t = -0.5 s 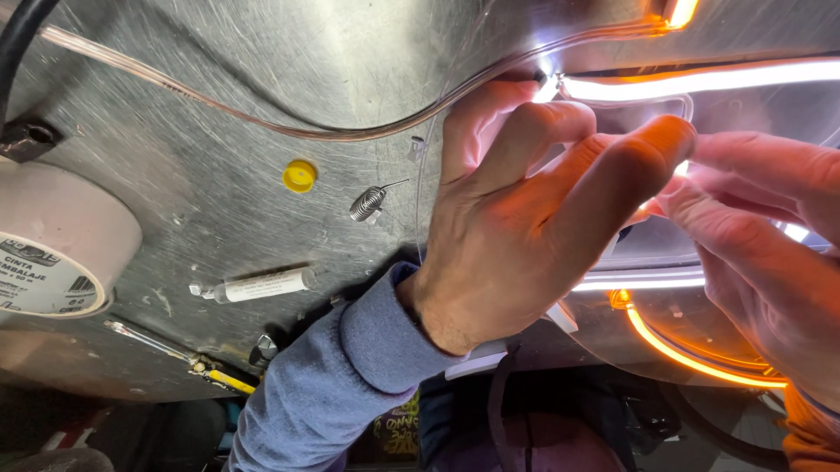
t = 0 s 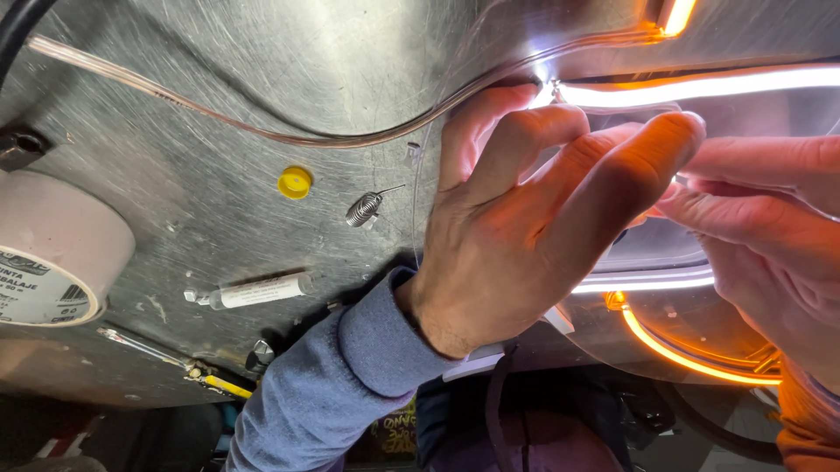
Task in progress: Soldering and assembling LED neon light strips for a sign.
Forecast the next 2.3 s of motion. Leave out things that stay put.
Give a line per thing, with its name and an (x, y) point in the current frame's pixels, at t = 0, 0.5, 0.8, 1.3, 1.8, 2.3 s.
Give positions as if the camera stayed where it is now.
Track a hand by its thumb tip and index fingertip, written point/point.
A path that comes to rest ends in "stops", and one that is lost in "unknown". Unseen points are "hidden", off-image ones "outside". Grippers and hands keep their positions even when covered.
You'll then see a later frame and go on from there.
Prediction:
short clear connecting wire: (675, 108) (675, 109) (665, 112) (667, 108) (666, 112) (663, 129)
left hand: (652, 185)/(677, 125) (640, 187)/(660, 133) (639, 178)/(654, 140) (651, 186)/(674, 129) (660, 206)/(706, 120) (642, 213)/(709, 126)
right hand: (670, 199)/(664, 210) (666, 200)/(654, 198) (664, 187)/(653, 194) (657, 224)/(646, 198) (649, 225)/(650, 202) (656, 194)/(647, 207)

